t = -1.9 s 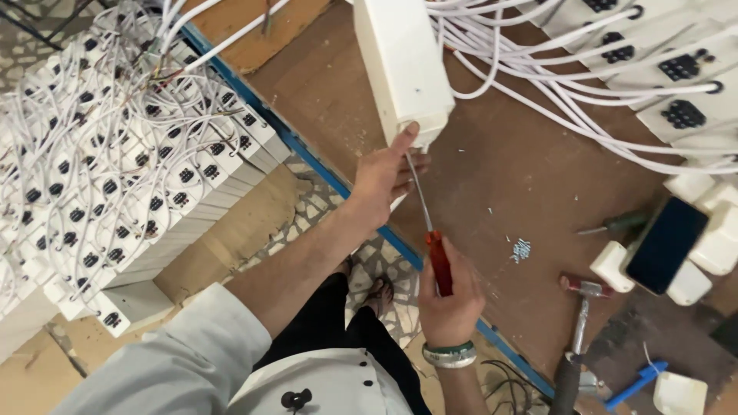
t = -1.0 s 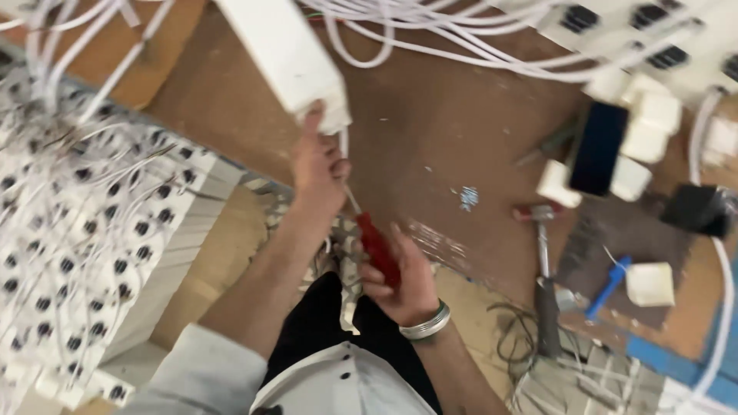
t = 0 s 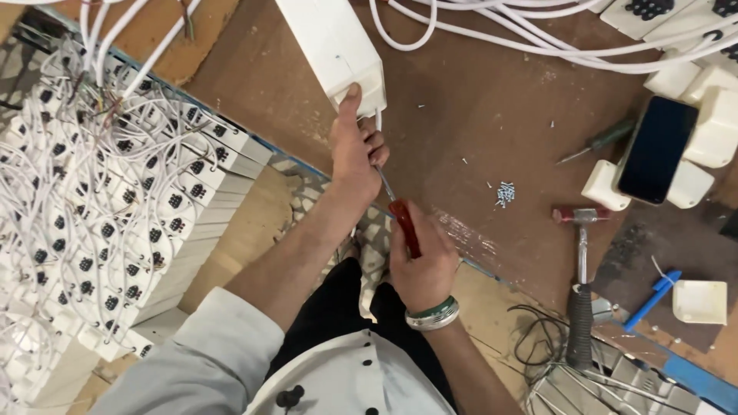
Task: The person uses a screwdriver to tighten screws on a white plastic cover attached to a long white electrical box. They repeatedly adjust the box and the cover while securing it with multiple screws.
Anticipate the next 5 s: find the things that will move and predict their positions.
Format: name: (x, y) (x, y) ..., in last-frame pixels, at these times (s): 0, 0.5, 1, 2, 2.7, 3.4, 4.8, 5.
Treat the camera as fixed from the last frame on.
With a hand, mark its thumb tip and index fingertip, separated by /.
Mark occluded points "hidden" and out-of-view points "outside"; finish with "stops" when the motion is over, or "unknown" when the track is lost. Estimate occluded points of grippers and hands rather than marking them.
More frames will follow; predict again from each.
red-handled screwdriver: (398, 210) (403, 210) (401, 209) (392, 199) (391, 197) (393, 204) (378, 210) (386, 210)
left hand: (355, 89)/(358, 116) (355, 95)/(359, 119) (347, 98)/(357, 99) (330, 94)/(357, 102) (332, 92)/(356, 102) (334, 95)/(353, 107) (327, 93)/(343, 113) (329, 95)/(344, 113)
right hand: (396, 227)/(393, 212) (402, 225)/(408, 203) (423, 220)/(405, 206) (391, 210)/(396, 189) (395, 215)/(399, 190) (397, 222)/(391, 209) (378, 232)/(387, 205) (397, 227)/(395, 201)

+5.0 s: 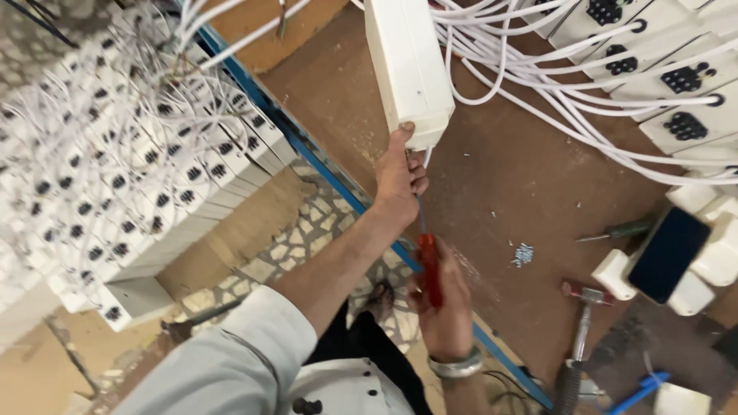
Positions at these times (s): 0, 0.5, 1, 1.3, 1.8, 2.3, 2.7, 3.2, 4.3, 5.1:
left hand: (409, 126)/(413, 146) (411, 127)/(416, 145) (410, 129)/(415, 147) (407, 128)/(411, 146) (407, 125)/(412, 142) (409, 124)/(415, 145) (408, 124)/(416, 145) (402, 124)/(410, 143) (401, 125)/(408, 148) (386, 131)/(403, 140)
right hand: (435, 260)/(435, 236) (418, 264)/(439, 237) (429, 256)/(433, 235) (453, 261)/(431, 242) (433, 259)/(446, 234) (424, 255)/(439, 227) (430, 255)/(433, 233) (446, 257)/(428, 240) (414, 262)/(426, 236) (426, 251)/(420, 231)

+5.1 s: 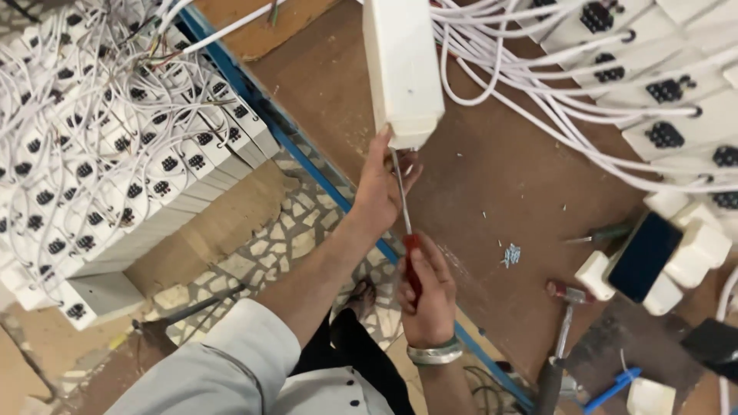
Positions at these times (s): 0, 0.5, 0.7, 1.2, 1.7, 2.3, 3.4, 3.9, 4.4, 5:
left hand: (383, 134)/(399, 143) (384, 148)/(403, 138) (405, 153)/(401, 145) (400, 149)/(402, 150) (397, 151)/(402, 151) (395, 153)/(405, 150) (401, 164)/(404, 150) (399, 163)/(405, 154) (401, 163)/(407, 155) (403, 131)/(417, 142)
right hand: (422, 254)/(415, 235) (419, 251)/(419, 233) (409, 248)/(422, 231) (421, 255)/(401, 238) (440, 256)/(415, 242) (440, 255)/(421, 237) (422, 251)/(429, 234) (418, 260)/(407, 239) (430, 263)/(412, 243) (420, 256)/(432, 236)

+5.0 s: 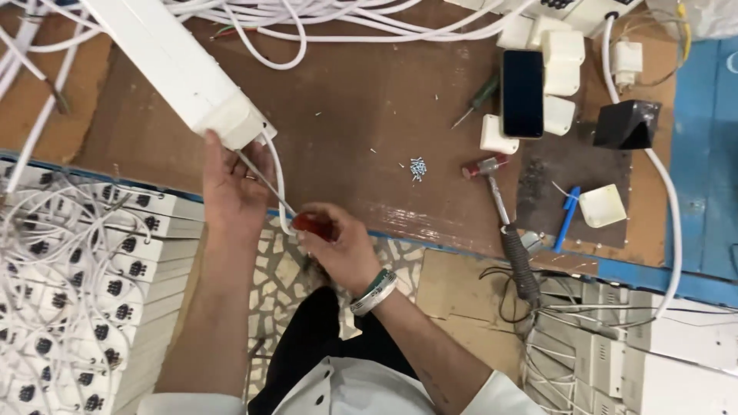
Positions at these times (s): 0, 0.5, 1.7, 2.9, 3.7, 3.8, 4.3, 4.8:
red-handled screwdriver: (295, 214) (297, 225) (283, 228) (308, 216) (306, 217) (312, 224) (319, 234) (405, 236)
left hand: (206, 137)/(240, 135) (206, 153)/(241, 143) (232, 160)/(238, 151) (241, 160)/(245, 148) (241, 159)/(243, 145) (244, 161)/(246, 147) (234, 162)/(245, 159) (162, 149)/(159, 146)
right hand: (302, 235)/(305, 210) (314, 237)/(297, 221) (287, 249)/(292, 220) (326, 234)/(318, 219) (308, 238)/(316, 209) (315, 243)/(323, 215) (324, 253)/(332, 224) (407, 255)/(402, 244)

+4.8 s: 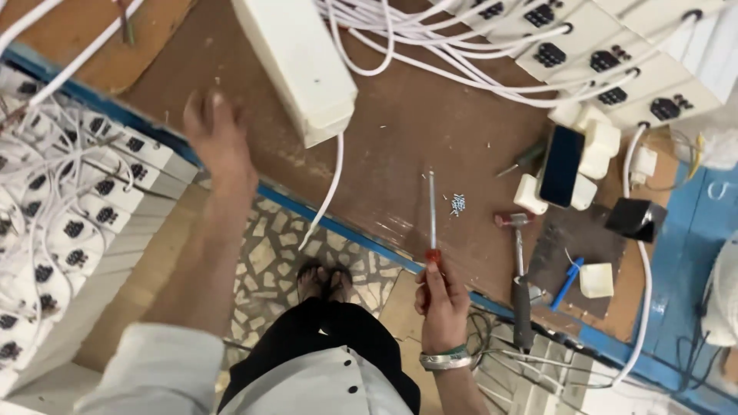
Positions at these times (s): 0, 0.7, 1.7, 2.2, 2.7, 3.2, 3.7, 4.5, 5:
red-handled screwdriver: (434, 249) (498, 291) (376, 261) (366, 257) (362, 234) (359, 228) (363, 221) (366, 217) (373, 214)
left hand: (228, 103)/(221, 99) (432, 181)/(430, 179) (303, 177)/(314, 184) (311, 172)/(315, 180) (292, 139)/(308, 133) (282, 148)/(312, 137) (296, 148)/(320, 138) (307, 144)/(327, 132) (316, 140)/(335, 136)
right hand: (434, 266)/(427, 255) (497, 307)/(490, 298) (387, 281)/(384, 264) (370, 275)/(376, 252) (368, 250)/(361, 249) (367, 243)/(361, 242) (369, 235)/(364, 234) (373, 229)/(364, 228) (380, 224)/(370, 225)

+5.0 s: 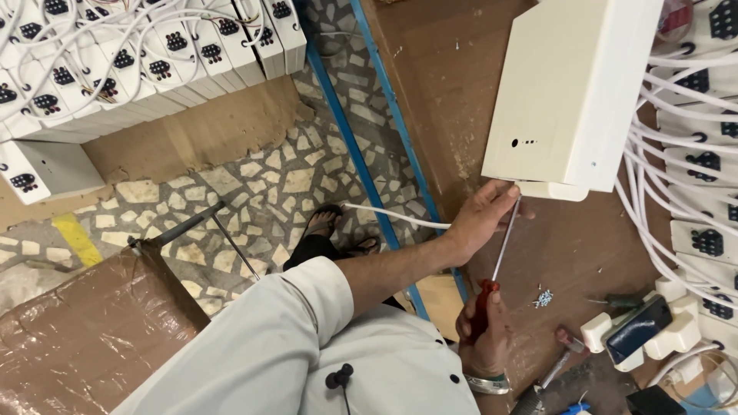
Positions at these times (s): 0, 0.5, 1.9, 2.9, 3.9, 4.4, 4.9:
red-handled screwdriver: (494, 279) (500, 280) (480, 272) (512, 272) (481, 267) (456, 254) (437, 244)
left hand: (514, 190)/(521, 197) (513, 190)/(522, 194) (506, 211)/(505, 216) (501, 197)/(495, 203) (507, 197)/(500, 205) (497, 118)/(499, 113) (476, 183)/(474, 184)
right hand: (497, 294)/(479, 283) (505, 294)/(481, 288) (475, 292)/(473, 287) (514, 289)/(500, 289) (487, 296)/(491, 287) unknown

